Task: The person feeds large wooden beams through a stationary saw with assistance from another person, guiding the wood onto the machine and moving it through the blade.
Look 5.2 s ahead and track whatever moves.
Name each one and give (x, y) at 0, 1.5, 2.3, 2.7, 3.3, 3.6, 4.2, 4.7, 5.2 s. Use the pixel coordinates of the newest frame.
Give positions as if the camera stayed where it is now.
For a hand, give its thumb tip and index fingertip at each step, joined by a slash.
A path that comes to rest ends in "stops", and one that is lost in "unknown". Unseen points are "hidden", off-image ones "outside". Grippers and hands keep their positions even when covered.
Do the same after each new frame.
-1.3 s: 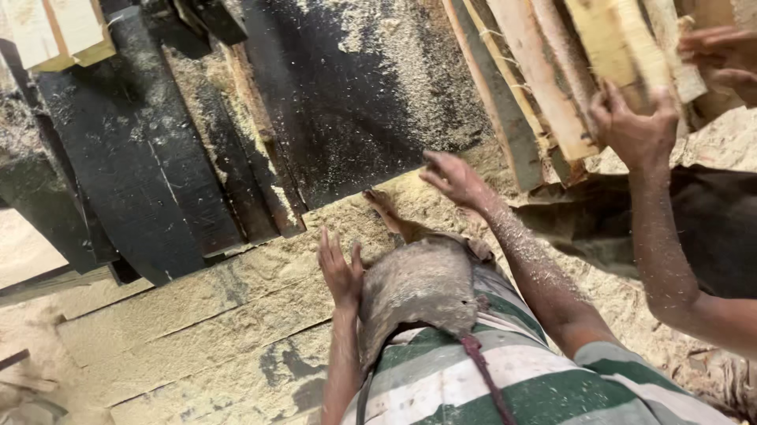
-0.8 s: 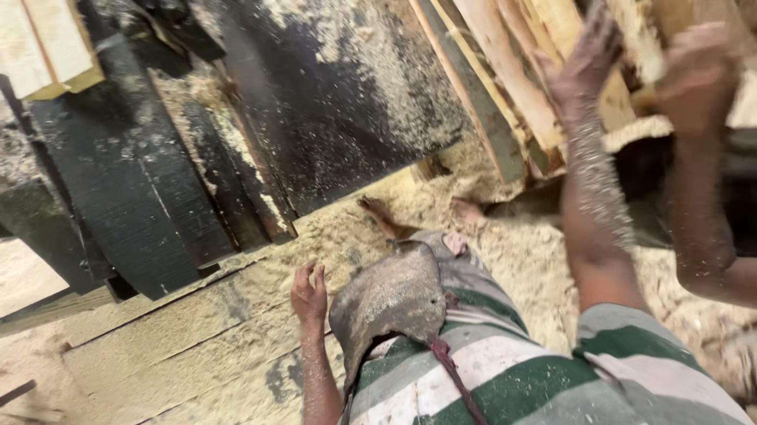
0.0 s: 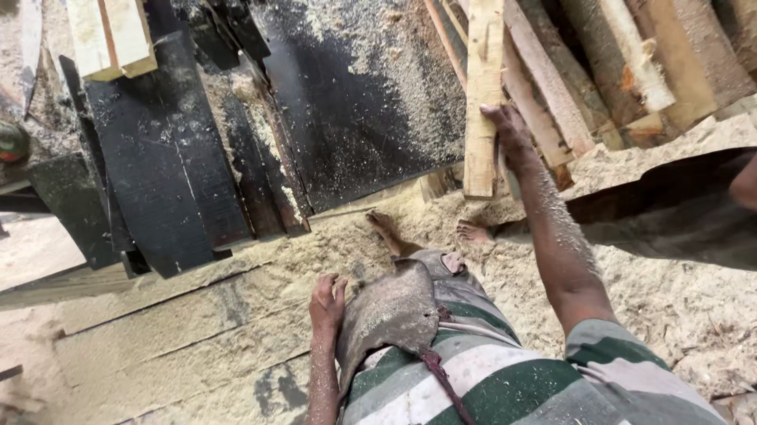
curved pale yellow plank: (484, 83) (419, 87) (365, 197) (378, 181) (362, 208) (338, 174) (314, 4) (346, 3) hidden
brown bark slab with pale edge: hidden hidden (430, 29) (430, 29) (430, 29) (430, 29) (430, 29) (439, 33) (354, 154)
left hand: (343, 282)/(336, 277) (390, 212)/(388, 209) (280, 336)/(306, 322) (285, 324)/(307, 313) (304, 345)/(321, 331) (311, 317)/(324, 300) (284, 94)/(309, 76) (324, 255)/(337, 251) (389, 228)/(399, 228)
right hand: (501, 101)/(487, 104) (454, 12)/(434, 24) (360, 217)/(365, 206) (370, 204)/(371, 201) (355, 207)/(358, 207) (336, 152)/(333, 162) (443, 155)/(439, 153) (467, 144)/(507, 101) (388, 199)/(393, 207)

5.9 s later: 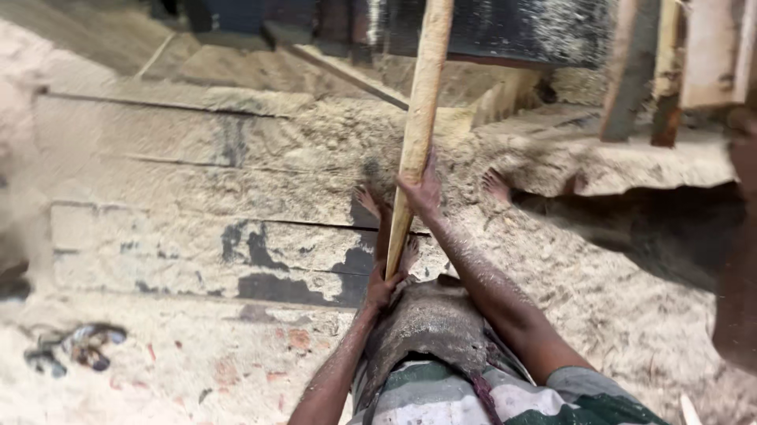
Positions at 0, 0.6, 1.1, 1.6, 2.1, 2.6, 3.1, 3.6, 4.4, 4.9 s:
brown bark slab with pale edge: (422, 112) (379, 48) outside outside outside outside outside outside hidden hidden
bark slab with orange patches: hidden (618, 4) (618, 4) (618, 4) (618, 4) (618, 4) (618, 4) (581, 83) (447, 95) (403, 52)
left hand: (406, 273)/(396, 264) (382, 235)/(377, 226) (397, 170)/(390, 168) (404, 107)/(355, 103) (398, 90)/(388, 60) (391, 62)/(376, 26) (385, 47)/(365, 10) (403, 37)/outside (407, 215)/(399, 198) (399, 192)/(394, 179)
right hand: (395, 174)/(439, 146) (363, 122)/(409, 85) (382, 43)/(424, 7) outside (387, 59)/(419, 44) (378, 23)/(415, 6) (435, 66)/(471, 29) (541, 168)/(583, 168) (405, 145)/(437, 132) (382, 110)/(409, 88)

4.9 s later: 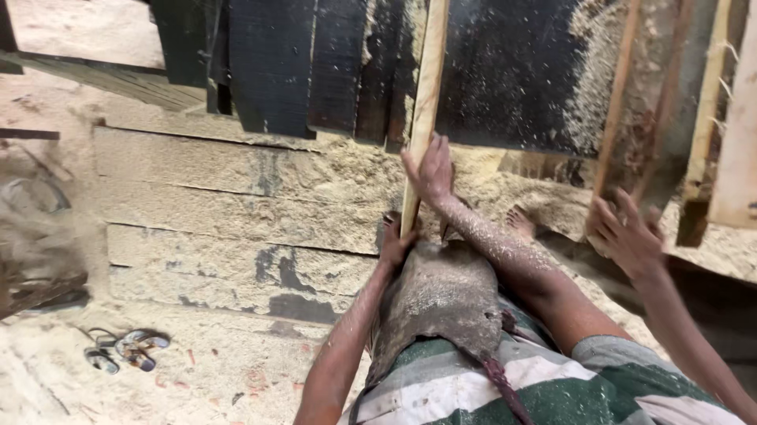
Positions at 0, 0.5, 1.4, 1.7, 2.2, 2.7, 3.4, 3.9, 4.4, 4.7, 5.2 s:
bark slab with orange patches: (427, 100) (428, 30) outside outside outside outside outside outside outside outside hidden
golden yellow flat plank: hidden hidden hidden hidden (717, 63) (717, 63) (717, 63) (717, 63) (717, 63) (631, 243) (664, 197)
left hand: (418, 233)/(413, 217) (428, 141)/(425, 143) (427, 66)/(414, 30) (438, 30)/outside (447, 64)/(406, 16) (374, 264)/(363, 274) (382, 265)/(378, 276) (372, 275)/(365, 281) (366, 298)/(356, 298) (371, 288)/(362, 286) (459, 218)/(448, 220)
right hand: (404, 152)/(432, 130) (417, 34)/(450, 28) (423, 9)/(459, 3) (460, 26)/(468, 7) (529, 44)/outside outside (555, 69)/(604, 27) (554, 94)/(590, 61) (561, 222)/(611, 213) (563, 275)/(615, 284) (601, 226)/(615, 221)

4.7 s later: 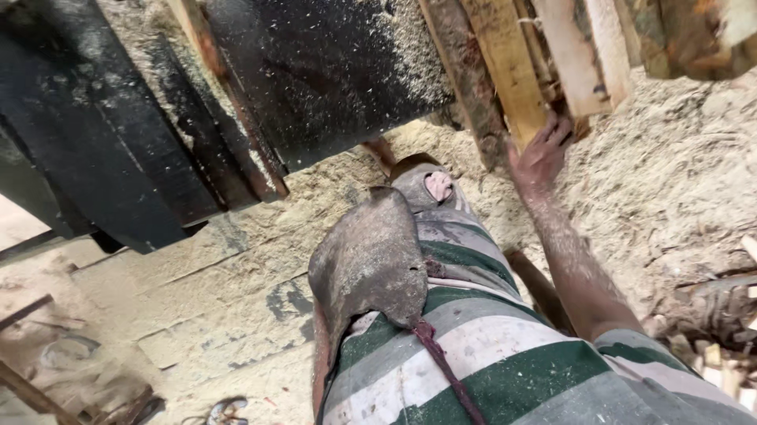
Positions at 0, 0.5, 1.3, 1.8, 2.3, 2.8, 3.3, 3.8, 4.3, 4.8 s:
mottled bark slab with orange edge: (464, 71) (464, 71) (464, 71) (464, 71) (464, 71) (464, 71) (464, 71) outside (353, 62) (273, 76)
golden yellow flat plank: (509, 65) outside (272, 114) (228, 65) (254, 31) outside outside hidden hidden hidden
left hand: (356, 266)/(351, 269) (375, 154)/(374, 162) (372, 220)/(384, 220) (331, 165)/(352, 173) (323, 116)/(277, 131) (295, 60)/(252, 51) outside (360, 80)/(308, 62) (377, 197)/(369, 192) (351, 195)/(349, 195)
right hand: (507, 139)/(556, 112) (481, 69)/(499, 54) (321, 167)/(327, 122) (267, 98)/(273, 57) (243, 4)/outside (253, 25)/outside (364, 24)/outside (459, 43)/outside (340, 130)/(360, 109) (280, 122)/(300, 82)

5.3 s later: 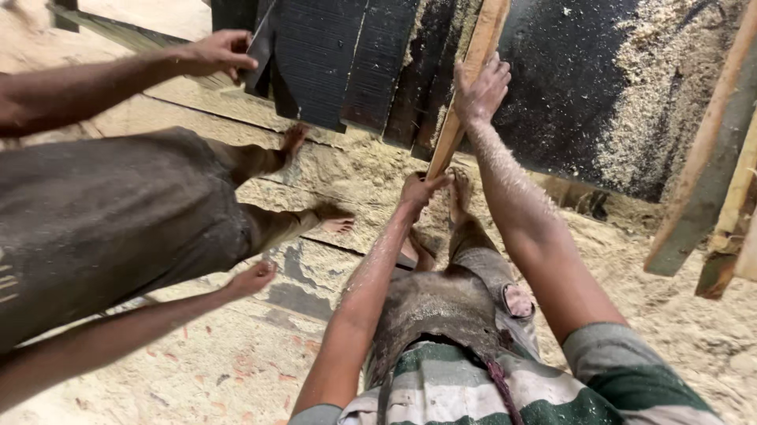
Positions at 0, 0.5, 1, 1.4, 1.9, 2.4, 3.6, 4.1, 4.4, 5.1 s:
mottled bark slab with orange edge: (475, 65) (510, 80) (525, 29) (492, 67) (507, 75) hidden hidden hidden hidden hidden
gray-green bark slab: (707, 153) (707, 153) (707, 153) (707, 153) (675, 251) (600, 249) (462, 172) (468, 106) (478, 102) (517, 53)
left hand: (451, 179)/(438, 186) (454, 205)/(444, 176) (474, 105)/(478, 77) (479, 120)/(468, 75) (520, 262)/(526, 236) (514, 304)/(509, 300) (398, 309)/(397, 305) (416, 249)/(417, 244) (436, 214)/(425, 215) (451, 164)/(451, 133)
right hand: (458, 62)/(501, 54) (457, 160)/(484, 144) (495, 35)/(535, 27) (570, 255)/(621, 257) (598, 296)/(634, 294) (473, 298)/(468, 288) (420, 207)/(468, 187) (440, 129)/(488, 107) (436, 86)/(492, 54) (444, 133)/(481, 119)

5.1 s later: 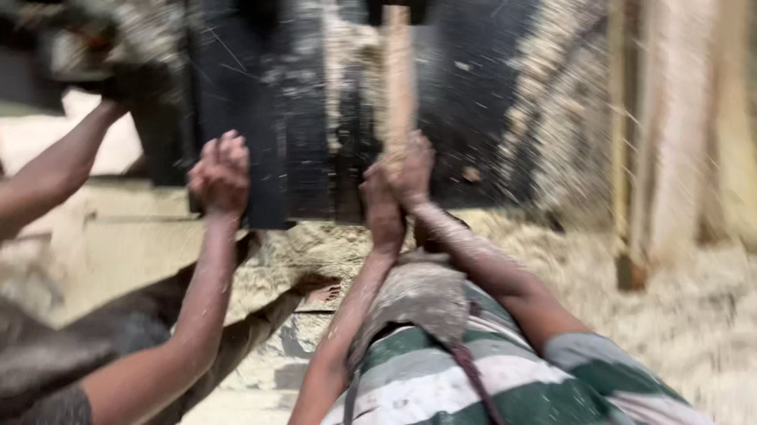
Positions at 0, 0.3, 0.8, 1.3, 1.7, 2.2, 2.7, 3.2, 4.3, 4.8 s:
gray-green bark slab: (399, 77) (377, 45) (364, 72) (378, 79) hidden hidden hidden hidden hidden hidden
wide pinkish beam: (674, 130) (674, 130) (674, 130) (610, 180) (431, 226) (335, 226) (333, 167) (356, 113) (363, 66) (350, 87)
left hand: (384, 179)/(371, 155) (374, 115)/(357, 90) (391, 104)/(338, 83) (477, 268)/(462, 240) (428, 302)/(403, 273) (373, 308)/(374, 292) (372, 252)/(342, 228) (359, 138)/(336, 111) (347, 91)/(331, 73) (374, 247)/(366, 233)
right hand: (377, 158)/(404, 136) (359, 79)/(398, 43) (517, 217)/(566, 199) (570, 181)/(643, 153) (414, 258)/(450, 232) (370, 263)/(387, 235) (382, 195)/(394, 170) (378, 80)/(391, 55) (403, 64)/(434, 36) (531, 256)/(578, 241)

